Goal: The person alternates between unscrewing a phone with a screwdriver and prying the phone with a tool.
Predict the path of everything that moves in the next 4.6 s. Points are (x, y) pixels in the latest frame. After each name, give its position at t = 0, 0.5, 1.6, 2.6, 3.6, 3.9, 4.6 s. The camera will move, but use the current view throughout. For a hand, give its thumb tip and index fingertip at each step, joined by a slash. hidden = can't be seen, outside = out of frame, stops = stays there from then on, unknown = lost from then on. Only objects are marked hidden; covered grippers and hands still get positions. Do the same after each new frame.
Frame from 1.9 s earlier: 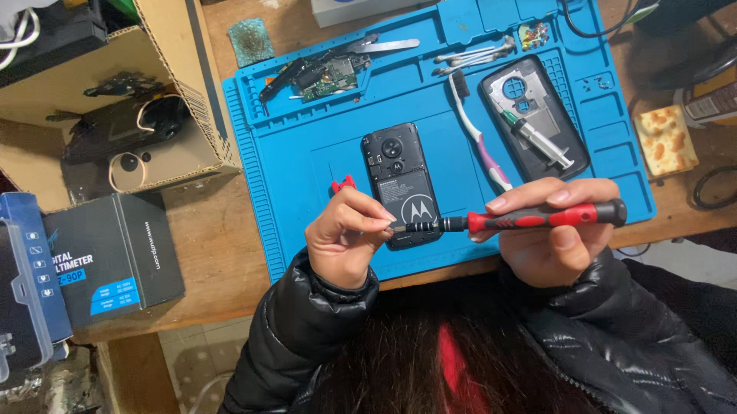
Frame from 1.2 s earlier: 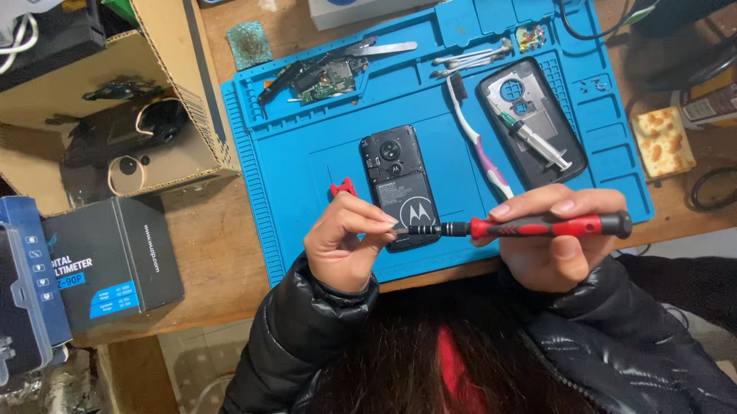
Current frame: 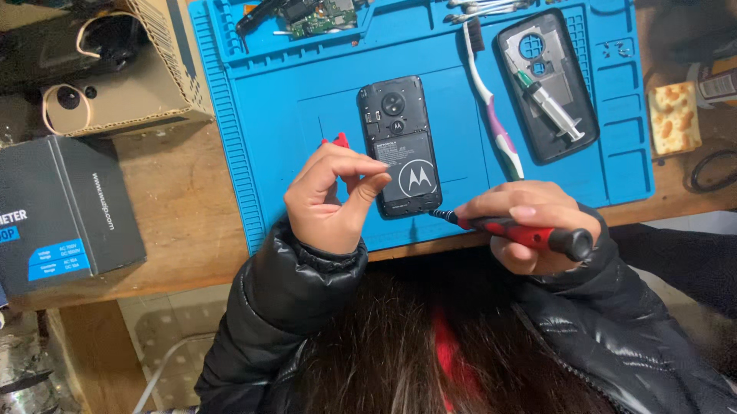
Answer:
red and black screwdriver: (512, 230) (504, 227) (469, 223) hidden hidden hidden hidden
left hand: (388, 173)/(380, 171) (397, 185)/(386, 181) (434, 254)/(453, 211) (454, 207)/(474, 210) (447, 213)/(484, 241) (462, 241)/(484, 236) (467, 237)/(479, 236)
right hand: (512, 248)/(514, 210) (500, 253)/(501, 210) (439, 239)/(455, 209) (424, 229)/(463, 187) (459, 216)/(447, 229) (466, 263)/(427, 180) (443, 249)/(416, 177)

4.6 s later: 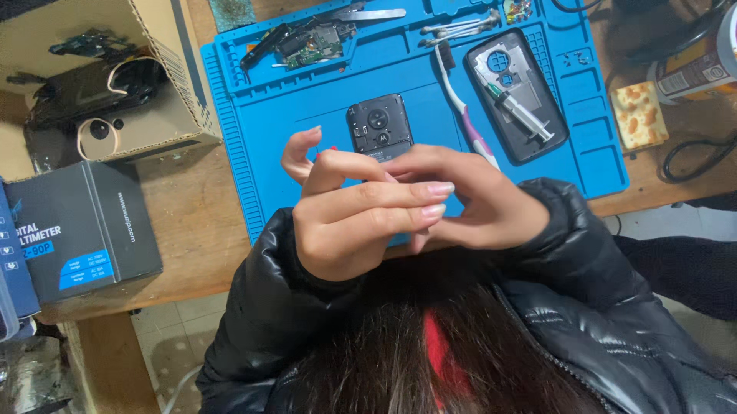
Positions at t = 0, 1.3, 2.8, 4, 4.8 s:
small red magnetizer block: (334, 151) hidden (385, 189) (394, 197) (333, 162)
left hand: (430, 215)/(440, 214) (414, 202)/(437, 211) (389, 204)/(354, 131) (405, 212)/(376, 149) (335, 186)/(312, 137)
right hand: (415, 231)/(388, 170) (420, 210)/(412, 208) (407, 193)/(393, 170) (404, 190)/(399, 185) (426, 161)/(422, 162)

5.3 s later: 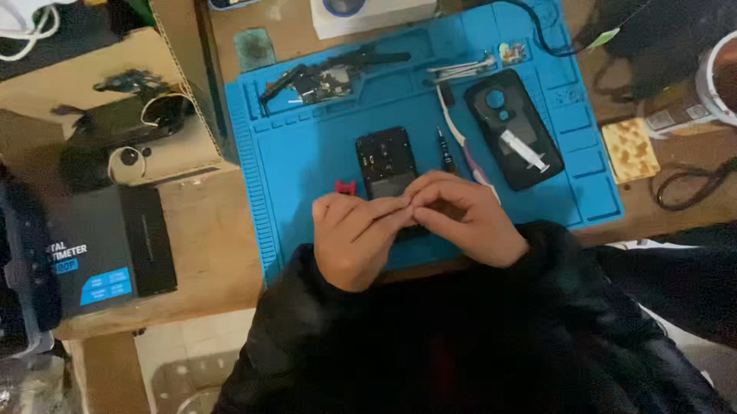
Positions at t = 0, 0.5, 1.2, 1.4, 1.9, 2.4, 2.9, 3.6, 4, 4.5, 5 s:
red and black screwdriver: (451, 173) (451, 173) (505, 205) (499, 208) (487, 222) (497, 222) (490, 215) (491, 213) stops
left hand: (411, 217)/(417, 205) (376, 208)/(375, 215) (378, 209)/(380, 216) (383, 217)/(382, 224) (351, 211)/(382, 220) (390, 215)/(392, 225) (364, 212)/(386, 218) (393, 219)/(391, 219) (377, 215)/(386, 219) (403, 225)/(391, 215) (375, 235)/(356, 204)
right hand: (413, 209)/(406, 215) (456, 198)/(427, 194) (552, 218)/(558, 185) (536, 215)/(555, 191) (512, 224)/(522, 209) (514, 231)/(524, 209) (511, 220)/(515, 204) (509, 214)/(511, 201) (513, 218)/(516, 202) (513, 209)/(516, 196) (492, 210)/(472, 211)

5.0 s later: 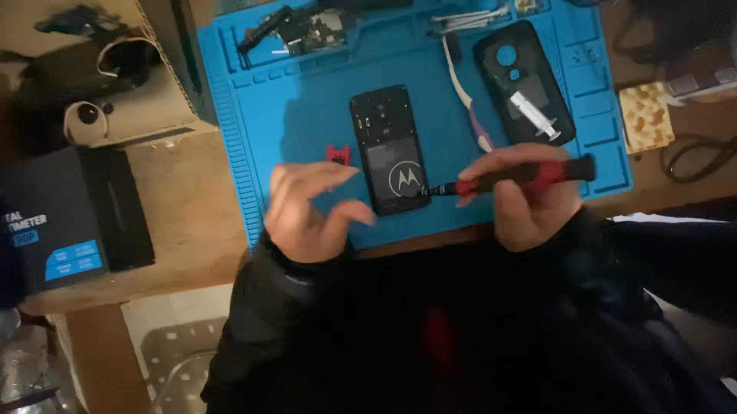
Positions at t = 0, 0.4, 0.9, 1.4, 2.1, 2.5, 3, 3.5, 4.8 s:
red and black screwdriver: (507, 179) (485, 201) (471, 208) (464, 210) (454, 208) (439, 204) (422, 205) hidden hidden
left hand: (375, 209)/(352, 173) (339, 196)/(343, 180) (329, 201)/(341, 186) (329, 204)/(341, 189) (340, 191)/(353, 192) (338, 187)/(356, 189) (423, 231)/(411, 208) (405, 224)/(404, 194) unknown
right hand: (505, 182)/(481, 182) (476, 216)/(476, 171) (458, 223)/(455, 171) (452, 230)/(450, 171) (435, 232)/(434, 176) (412, 224)/(412, 183) (392, 215)/(405, 201) (462, 187)/(435, 133) (518, 176)/(494, 178)

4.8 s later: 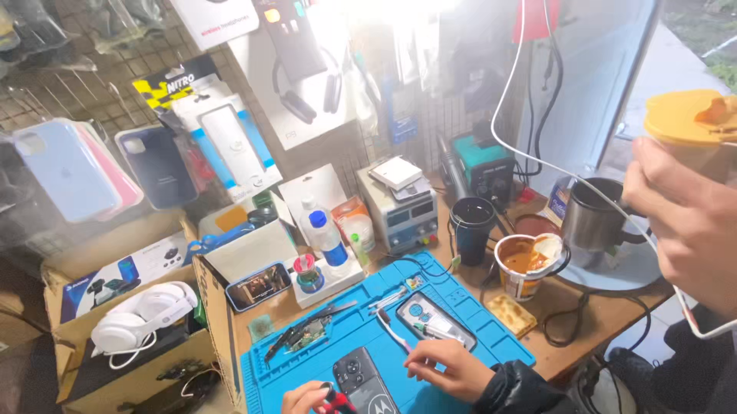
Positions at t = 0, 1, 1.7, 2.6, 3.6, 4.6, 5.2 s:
red and black screwdriver: hidden (345, 395) (359, 391) (419, 357) (387, 380) hidden hidden
right hand: (412, 364)/(406, 372) (359, 405)/(343, 397) (363, 403)/(362, 393) (419, 356)/(422, 347) (383, 390)/(380, 380) (369, 402)/(367, 402) outside/(356, 382)

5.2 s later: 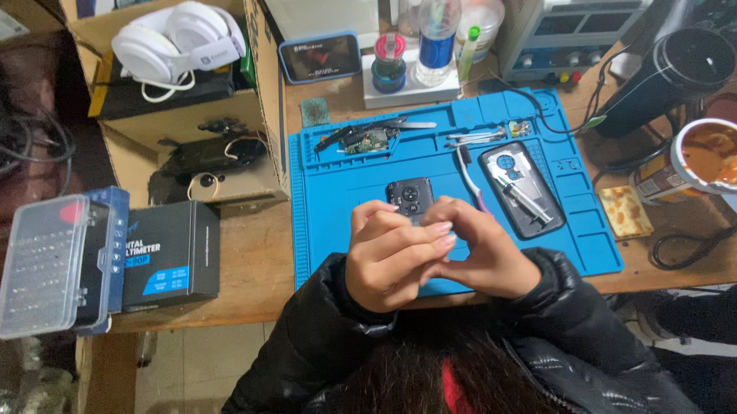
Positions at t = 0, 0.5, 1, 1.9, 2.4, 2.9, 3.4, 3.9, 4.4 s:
left hand: (435, 256)/(450, 243) (413, 243)/(451, 240) (422, 242)/(449, 241) (416, 242)/(443, 242) (410, 239)/(445, 243) (414, 242)/(452, 246) (422, 245)/(454, 254) (435, 250)/(448, 252) (429, 251)/(440, 255)
right hand: (422, 270)/(428, 234) (444, 270)/(429, 250) (441, 246)/(440, 246) (436, 245)/(422, 232) (435, 251)/(425, 238) (450, 242)/(438, 241) (438, 270)/(425, 235) (416, 263)/(440, 249) (431, 249)/(424, 247)

